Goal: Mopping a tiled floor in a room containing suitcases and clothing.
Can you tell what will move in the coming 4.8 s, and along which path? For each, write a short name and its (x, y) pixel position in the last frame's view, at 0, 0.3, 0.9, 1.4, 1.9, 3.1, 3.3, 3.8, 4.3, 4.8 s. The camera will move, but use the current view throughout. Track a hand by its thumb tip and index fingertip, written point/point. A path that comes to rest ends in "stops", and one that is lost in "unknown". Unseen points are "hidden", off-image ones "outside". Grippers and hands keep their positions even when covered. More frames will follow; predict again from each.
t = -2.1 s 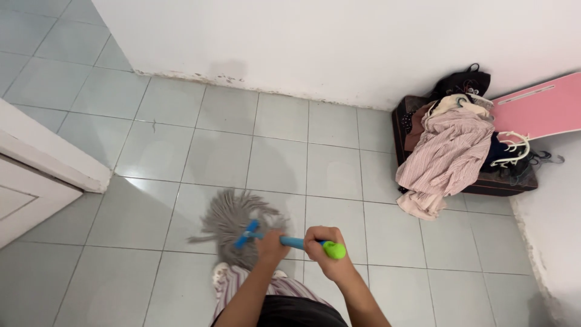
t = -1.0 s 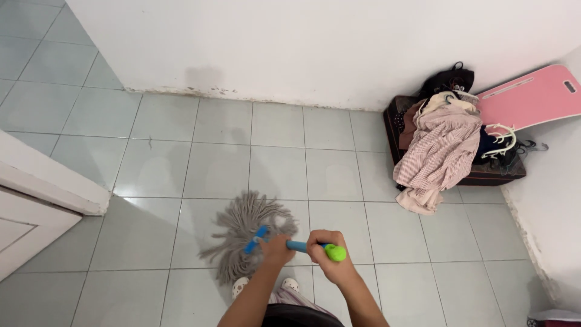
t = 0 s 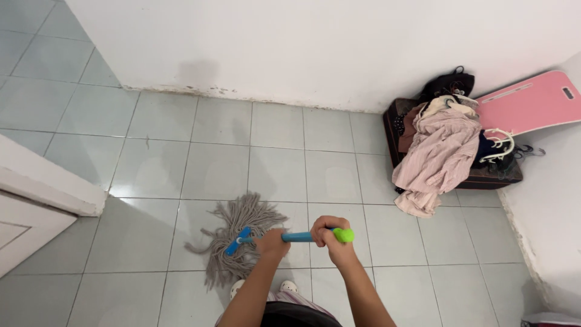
grey string mop with blue handle: (241, 241) (274, 242) (241, 241) (275, 213) (261, 218) (240, 234) (253, 238) (358, 242) (307, 251) (365, 245)
left hand: (285, 241)/(287, 245) (301, 252)/(297, 251) (290, 241)/(289, 242) (306, 231)/(306, 229) (295, 226)/(294, 227) (282, 246)/(281, 246) (294, 251)/(292, 250) (370, 259)/(367, 253) (338, 253)/(335, 252) (379, 256)/(373, 251)
right hand: (323, 232)/(323, 238) (307, 256)/(305, 255) (323, 236)/(322, 239) (331, 237)/(332, 239) (318, 227)/(318, 229) (314, 248)/(314, 253) (344, 251)/(345, 256) (392, 260)/(394, 261) (402, 256)/(404, 261) (403, 256)/(405, 258)

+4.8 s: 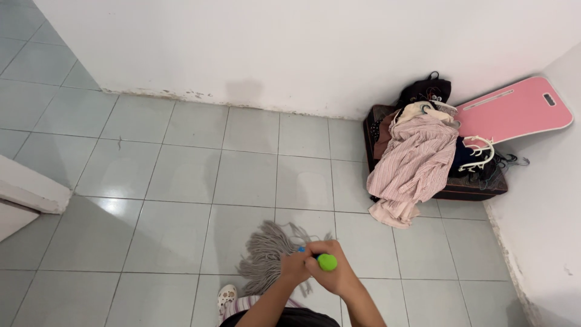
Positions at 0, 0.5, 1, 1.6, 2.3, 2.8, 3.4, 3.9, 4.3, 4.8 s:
grey string mop with blue handle: (292, 249) (223, 245) (279, 236) (220, 228) (252, 223) (243, 218) (228, 230) (267, 237) (256, 238) (207, 246)
left hand: (318, 264)/(315, 258) (271, 252)/(268, 248) (292, 254)/(291, 252) (270, 241)/(269, 242) (288, 240)/(287, 241) (283, 237)/(283, 238) (269, 243)/(270, 245) (293, 260)/(288, 256) (282, 260)/(281, 256) (261, 265)/(258, 262)
right hand: (308, 261)/(311, 263) (287, 256)/(292, 262) (258, 258)/(263, 260) (287, 244)/(292, 249) (283, 234)/(285, 238) (288, 238)/(291, 246) (273, 237)/(275, 243) (266, 259)/(267, 260) (262, 260)/(267, 263) (272, 274)/(275, 283)

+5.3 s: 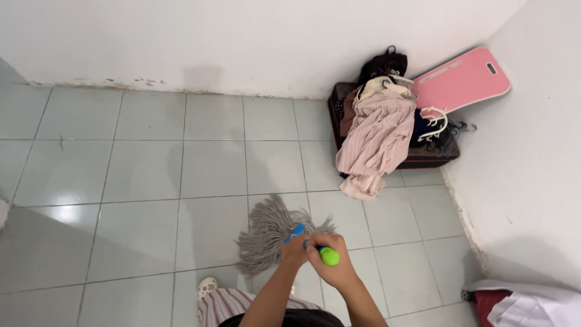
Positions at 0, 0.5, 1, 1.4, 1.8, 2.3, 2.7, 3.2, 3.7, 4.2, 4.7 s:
grey string mop with blue handle: (294, 233) (243, 244) (295, 239) (271, 258) (257, 254) (304, 234) (243, 240) (303, 216) (247, 224) (310, 208) (257, 202)
left hand: (316, 245)/(314, 243) (290, 237)/(286, 238) (322, 246)/(315, 239) (302, 244)/(296, 245) (291, 245)/(287, 243) (316, 242)/(306, 229) (286, 238)/(285, 239) (310, 237)/(308, 232) (288, 230)/(284, 229) (322, 228)/(322, 226) (284, 213)/(280, 214)
right hand: (310, 249)/(314, 252) (339, 230)/(339, 238) (329, 243)/(336, 247) (321, 228)/(323, 235) (320, 229)/(324, 239) (305, 236)/(308, 236) (326, 216)/(328, 224) (309, 234)/(304, 233) (319, 218)/(321, 225) (324, 234)/(329, 235) (300, 228)/(302, 229)

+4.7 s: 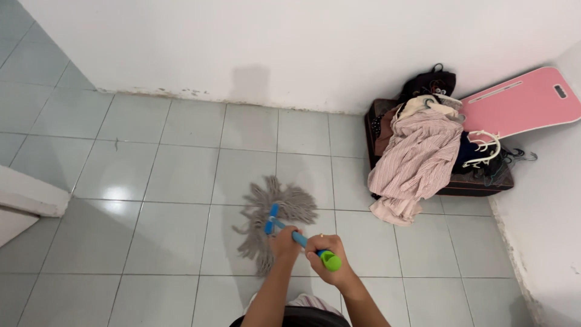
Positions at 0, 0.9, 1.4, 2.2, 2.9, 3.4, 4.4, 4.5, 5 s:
grey string mop with blue handle: (273, 220) (316, 269) (303, 268) (365, 254) (352, 257) (334, 261) (336, 248) (313, 241) (358, 252)
left hand: (302, 230)/(298, 231) (341, 276)/(341, 276) (338, 258)/(332, 263) (367, 268)/(362, 261) (358, 266)/(355, 264) (353, 259)/(351, 259) (356, 258)/(351, 258) (342, 253)/(340, 250) (369, 267)/(363, 262)
right hand: (310, 256)/(313, 257) (356, 280)/(361, 287) (382, 268)/(385, 276) (387, 277)/(390, 277) (398, 275)/(402, 278) (390, 260)/(393, 265) (385, 269)/(387, 269) (388, 274)/(391, 276) (387, 271)/(392, 275)

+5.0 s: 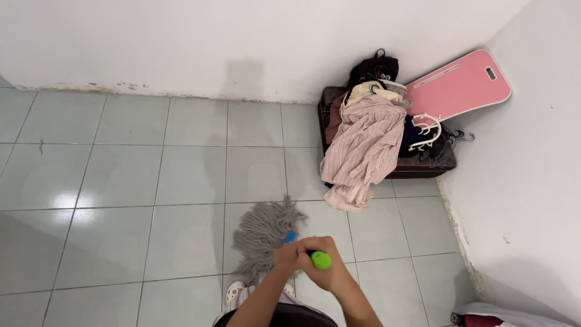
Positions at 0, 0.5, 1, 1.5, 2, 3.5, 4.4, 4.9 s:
grey string mop with blue handle: (289, 238) (234, 217) (300, 217) (258, 203) (306, 215) (302, 253) (313, 263) (309, 262)
left hand: (308, 253)/(303, 249) (274, 234)/(273, 232) (312, 236)/(315, 237) (289, 223)/(285, 225) (322, 236)/(320, 237) (329, 245)/(326, 246) (340, 258)/(337, 259) (337, 260)/(335, 256)
right hand: (302, 254)/(307, 258) (300, 246)/(300, 254) (307, 260)/(308, 261) (302, 254)/(304, 257) (343, 257)/(346, 257) (369, 235)/(371, 244) (373, 249)/(374, 257) (384, 248)/(387, 260)

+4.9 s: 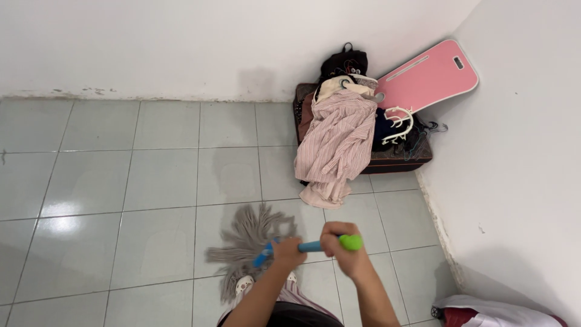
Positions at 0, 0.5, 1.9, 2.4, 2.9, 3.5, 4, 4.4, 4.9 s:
grey string mop with blue handle: (264, 254) (264, 250) (236, 226) (344, 227) (305, 227) (345, 214) (314, 224) (367, 230) (319, 241)
left hand: (300, 252)/(299, 249) (306, 251)/(300, 250) (279, 240)/(276, 239) (358, 242)/(355, 239) (339, 232)/(335, 232) (361, 223)/(357, 223) (341, 231)/(337, 230) (376, 244)/(371, 240) (346, 245)/(343, 245)
right hand: (326, 236)/(329, 247) (321, 238)/(323, 245) (318, 244)/(320, 250) (379, 239)/(381, 240) (395, 223)/(394, 227) (407, 228)/(409, 231) (398, 234)/(401, 238) (402, 244)/(405, 246) (401, 234)/(405, 240)

